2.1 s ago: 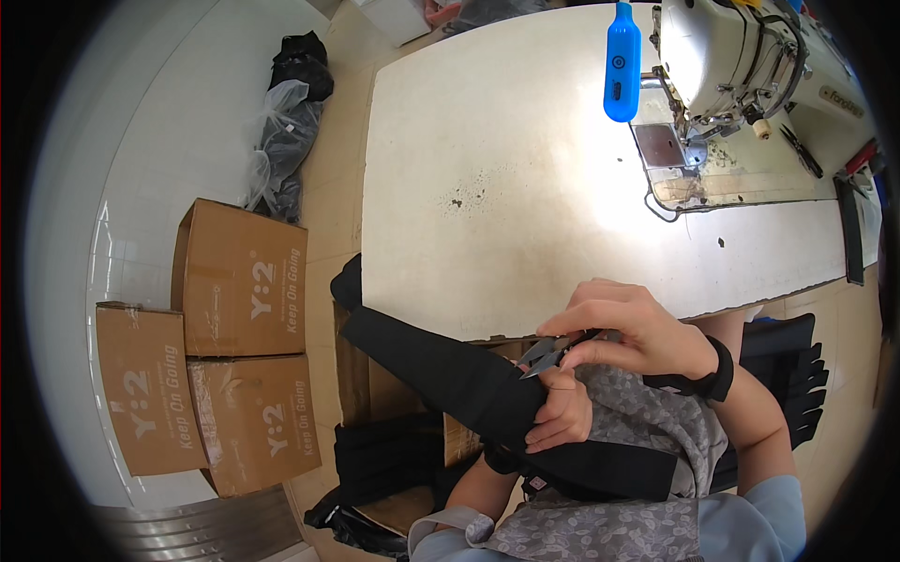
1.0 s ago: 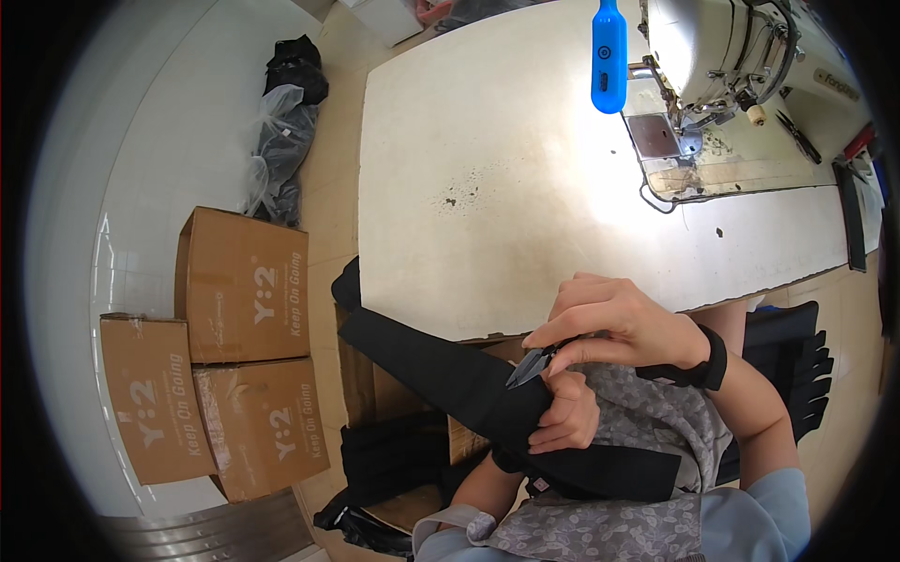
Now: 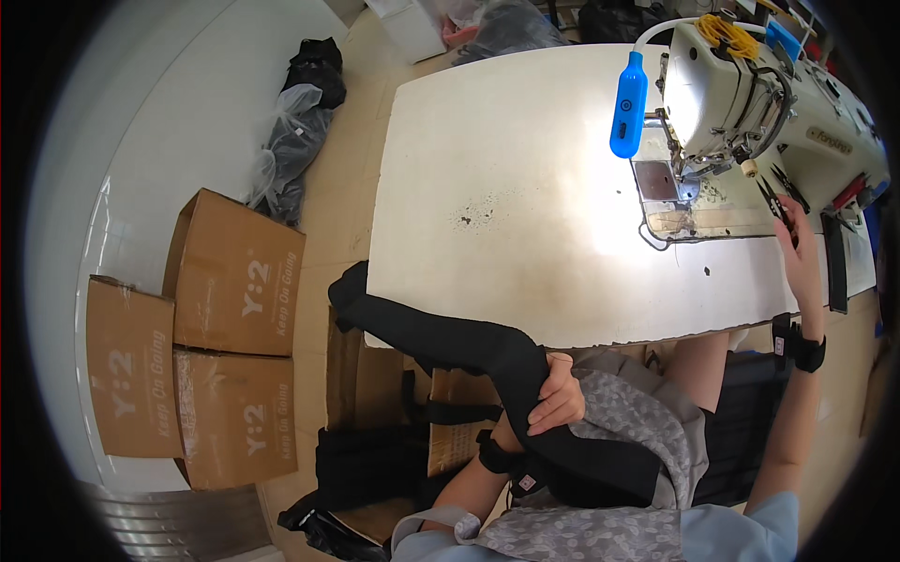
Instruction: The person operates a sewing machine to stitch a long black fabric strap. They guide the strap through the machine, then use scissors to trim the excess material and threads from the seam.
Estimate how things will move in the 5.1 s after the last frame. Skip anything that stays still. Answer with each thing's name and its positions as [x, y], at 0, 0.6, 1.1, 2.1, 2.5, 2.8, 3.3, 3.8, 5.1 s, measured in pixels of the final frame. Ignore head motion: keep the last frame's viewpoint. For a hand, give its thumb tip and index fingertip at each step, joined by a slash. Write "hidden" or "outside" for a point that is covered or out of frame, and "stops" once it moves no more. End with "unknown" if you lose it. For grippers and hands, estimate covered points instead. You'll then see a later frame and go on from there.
long black fabric strap: [517, 368] [507, 400] [486, 409] [482, 403] [479, 398] [468, 394] [467, 395] [470, 394] [478, 390]
black thread snips: [775, 205] [524, 366] [468, 387] [462, 386] [462, 382] [453, 364] [458, 377] stops
left hand: [540, 369]/[536, 395] [529, 392]/[532, 425] [502, 411]/[512, 434] [503, 402]/[512, 427] [506, 397]/[508, 422] [488, 399]/[497, 420] [484, 400]/[499, 419] [488, 397]/[502, 421] [504, 385]/[509, 413]
right hand: [778, 222]/[777, 201] [542, 376]/[518, 349] [495, 395]/[463, 373] [485, 391]/[465, 370] [481, 391]/[464, 369] [470, 376]/[458, 355] [475, 389]/[458, 367] [478, 389]/[460, 368] [475, 377]/[467, 353]

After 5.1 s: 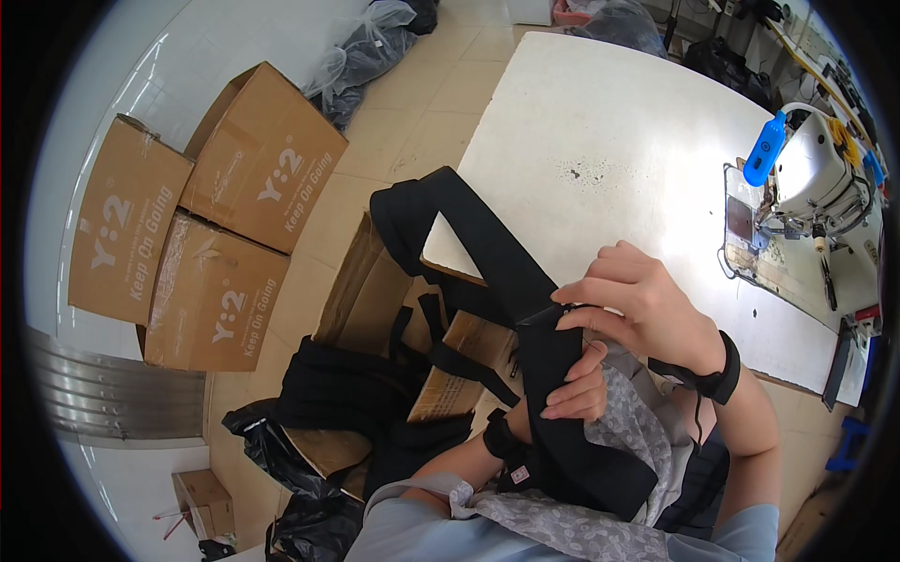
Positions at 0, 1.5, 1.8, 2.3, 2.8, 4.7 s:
long black fabric strap: [544, 341] [554, 340] [555, 346] [558, 351] [561, 358] [551, 338]
black thread snips: [555, 312] [595, 338] [596, 338] [613, 352] [603, 354] [797, 345]
left hand: [573, 345]/[568, 375] [583, 357]/[574, 382] [577, 351]/[580, 376] [589, 366]/[577, 392] [588, 371]/[578, 393] [561, 324]/[564, 348]
right hand: [569, 324]/[569, 296] [593, 357]/[604, 323] [590, 358]/[605, 327] [609, 372]/[616, 338] [604, 369]/[605, 344] [791, 360]/[797, 342]

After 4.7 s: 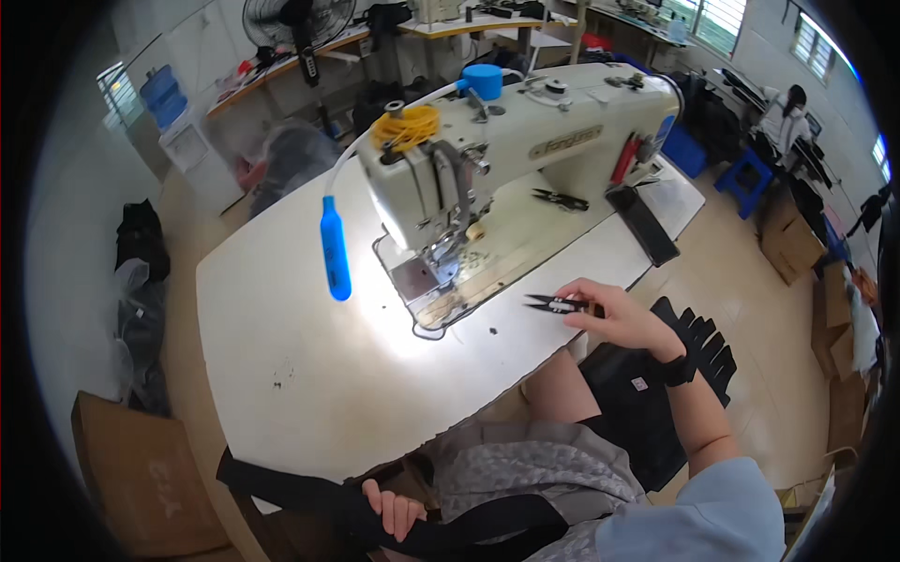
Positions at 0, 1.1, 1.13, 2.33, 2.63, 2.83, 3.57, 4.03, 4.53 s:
long black fabric strap: [359, 509] [350, 472] [349, 473] [358, 467] stops
black thread snips: [561, 305] [651, 201] [650, 202] [648, 203] [648, 203] [648, 203] [648, 202] [651, 199] [652, 194]
left hand: [356, 495]/[374, 506] [371, 470]/[383, 483] [371, 470]/[383, 484] [383, 465]/[393, 479] [386, 459]/[400, 475] [389, 458]/[402, 475] [389, 457]/[402, 473] [382, 463]/[395, 480] [386, 463]/[397, 479]
right hand: [574, 312]/[569, 290] [653, 213]/[655, 204] [653, 213]/[654, 204] [649, 202]/[649, 194] [652, 208]/[651, 197] [652, 202]/[649, 192] [654, 218]/[656, 213] [660, 220]/[662, 214] [658, 213]/[656, 212]

